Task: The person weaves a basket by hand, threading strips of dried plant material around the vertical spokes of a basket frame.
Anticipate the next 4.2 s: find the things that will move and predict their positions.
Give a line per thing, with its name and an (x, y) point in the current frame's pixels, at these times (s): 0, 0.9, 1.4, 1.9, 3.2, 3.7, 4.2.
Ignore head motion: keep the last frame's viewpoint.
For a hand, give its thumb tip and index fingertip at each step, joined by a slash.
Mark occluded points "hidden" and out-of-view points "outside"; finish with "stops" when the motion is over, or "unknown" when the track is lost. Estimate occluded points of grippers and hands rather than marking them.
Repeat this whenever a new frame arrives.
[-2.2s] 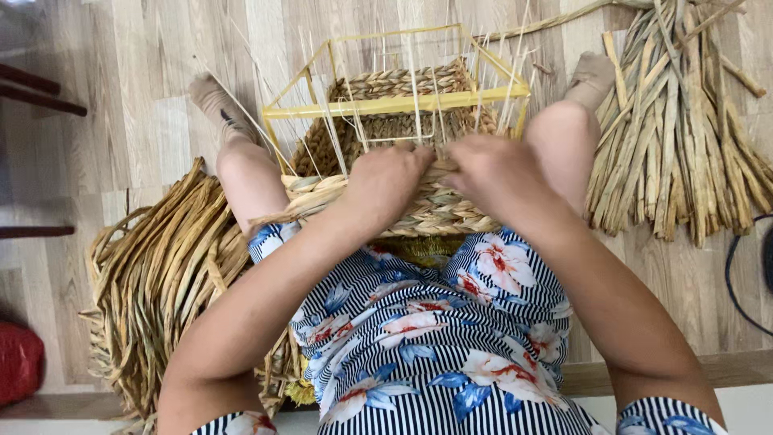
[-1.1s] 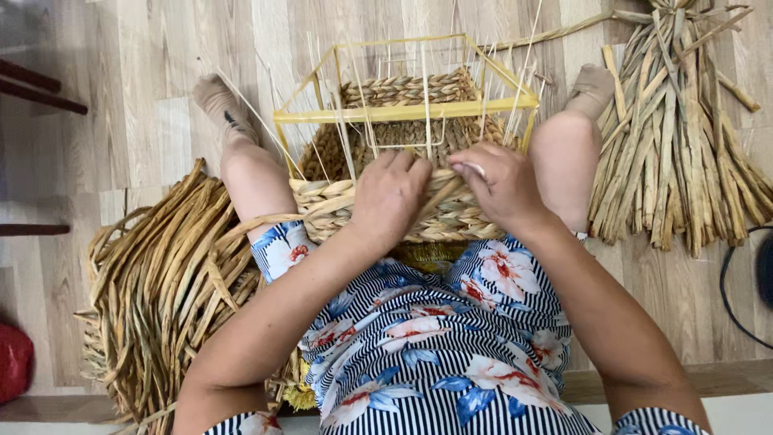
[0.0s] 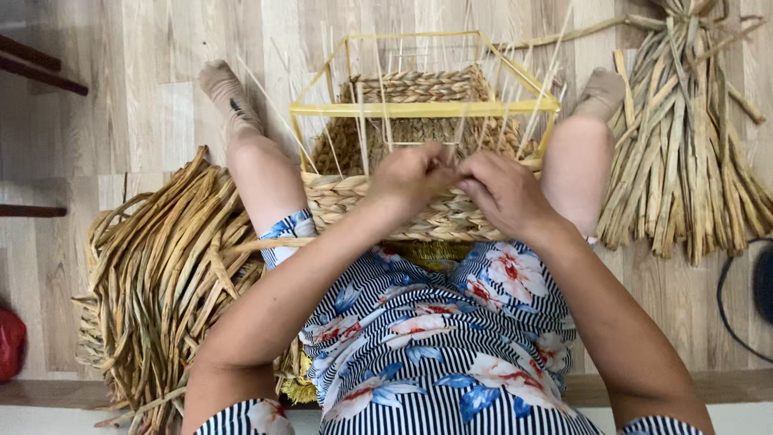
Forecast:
long tan dried strip: (278, 244) (362, 254) (367, 246) (368, 246) hidden hidden hidden
long pale dried strip: hidden hidden (212, 242) (214, 232) (295, 228) (313, 220) (316, 226)
short dried strip with brown tip: (303, 198) (340, 183) (340, 183) (340, 183) (310, 202) (304, 207) (301, 194)
left hand: (450, 180)/(459, 171) (286, 200)/(297, 196) (221, 254)/(208, 263) (204, 252)/(189, 250) (439, 204)/(437, 178) (435, 186)/(434, 178) (461, 183)/(451, 169)
right hand: (460, 185)/(464, 175) (455, 152)/(456, 144) (471, 144)/(476, 140) (491, 151)/(492, 149) (466, 180)/(466, 174) (471, 183)/(473, 177) (473, 178)/(469, 171)

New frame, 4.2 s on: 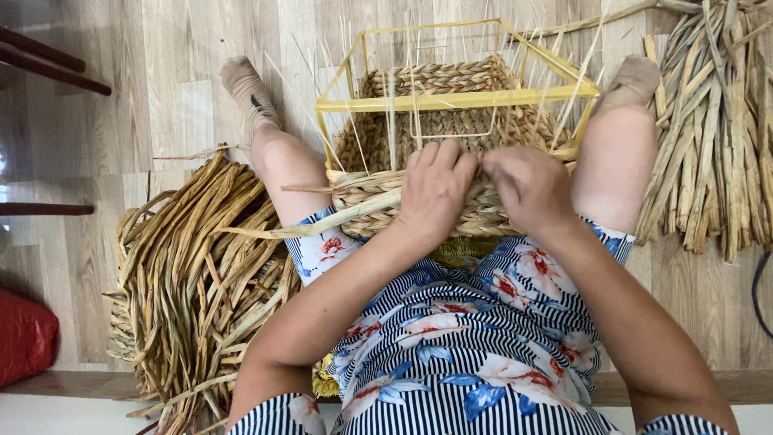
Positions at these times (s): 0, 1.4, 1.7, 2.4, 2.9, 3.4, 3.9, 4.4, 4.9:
long tan dried strip: hidden (319, 153) (538, 303) (471, 247) (410, 200) (395, 211) (377, 216) (336, 201) (298, 193)
long pale dried strip: (332, 220) (326, 226) (311, 236) (315, 259) (302, 286) (302, 286) (302, 286) (325, 265) (284, 243)
short dried strip with brown tip: (316, 188) (320, 177) (324, 186) (315, 214) (404, 174) (396, 180) (376, 163) (331, 241) (348, 242)
left hand: (478, 175)/(468, 162) (447, 166)/(448, 154) (444, 152)/(443, 144) (420, 164)/(419, 151) (405, 174)/(399, 179) (372, 180)/(374, 182) (331, 181)/(331, 179) (263, 198)/(290, 209) (407, 178)/(405, 171)
right hand: (490, 170)/(487, 163) (456, 160)/(460, 158) (460, 157)/(468, 155) (459, 155)/(462, 146) (451, 159)/(454, 149) (452, 148)/(461, 152) (504, 144)/(538, 120) (461, 162)/(461, 140) (456, 160)/(453, 155)

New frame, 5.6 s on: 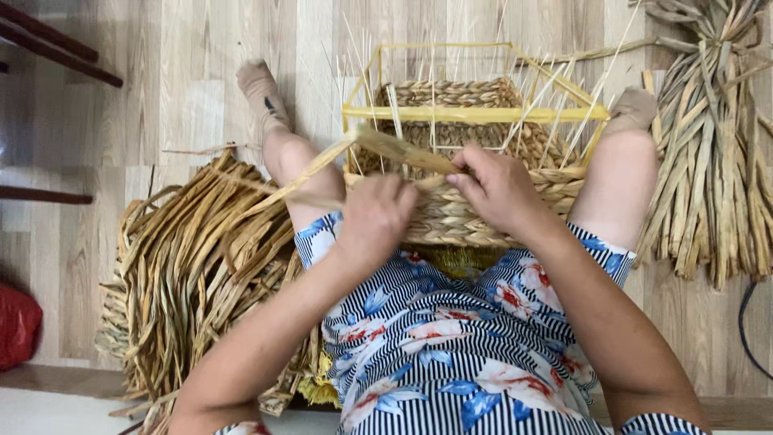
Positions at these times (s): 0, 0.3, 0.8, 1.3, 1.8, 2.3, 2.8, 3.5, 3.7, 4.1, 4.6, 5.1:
long tan dried strip: (296, 196) (298, 198) (417, 258) (434, 213) (261, 215) (295, 179) (397, 213) (310, 195) (275, 188) (294, 240) (381, 222) (343, 177)
long pale dried strip: (332, 151) (333, 167) (329, 188) (331, 189) (273, 207) hidden hidden hidden (320, 190) (234, 248) (262, 244) (282, 200)
short dried strip with brown tip: (381, 247) (389, 248) hidden hidden hidden (373, 185) hidden hidden hidden hidden hidden hidden
left hand: (413, 207)/(417, 191) (424, 176)/(424, 170) (436, 209)/(433, 203) (435, 224)/(419, 200) (383, 174)/(385, 169) (418, 178)/(410, 178) (388, 189)/(385, 178) (368, 178)/(365, 166) (373, 195)/(380, 178) (386, 197)/(403, 204) (347, 191)/(348, 180) (369, 207)/(368, 197)
right hand: (447, 175)/(459, 171) (453, 175)/(462, 170) (432, 181)/(438, 178) (448, 162)/(440, 158) (413, 183)/(426, 161) (426, 172)/(427, 174) (414, 181)/(411, 180) (387, 184)/(397, 173) (397, 171)/(407, 176) (400, 166)/(408, 165) (392, 163)/(391, 167) (392, 162)/(389, 164)

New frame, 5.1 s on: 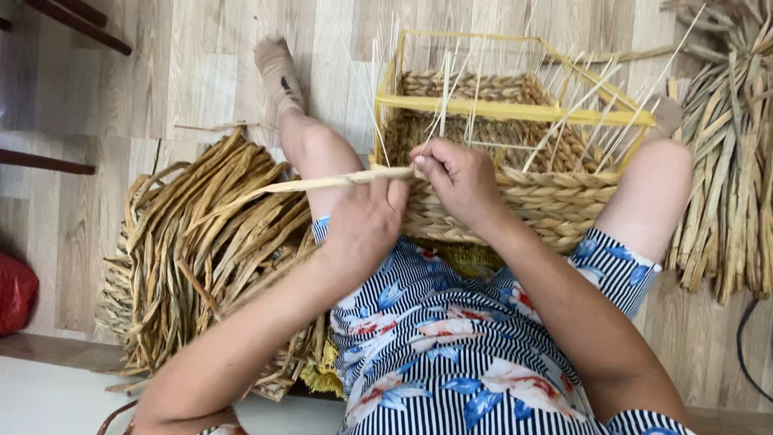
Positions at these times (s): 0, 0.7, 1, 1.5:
long tan dried strip: (366, 167) (315, 95) (319, 100) (380, 235)
long pale dried strip: (302, 185) (279, 189) (221, 305) (251, 284)
short dried strip with brown tip: hidden (363, 149) (381, 177) hidden
left hand: (390, 199)/(390, 188) (384, 186)/(390, 164) (387, 167)/(389, 163) (372, 173)/(369, 164)
right hand: (417, 155)/(414, 157) (393, 162)/(403, 161) (403, 173)/(414, 175) (392, 167)/(393, 166)

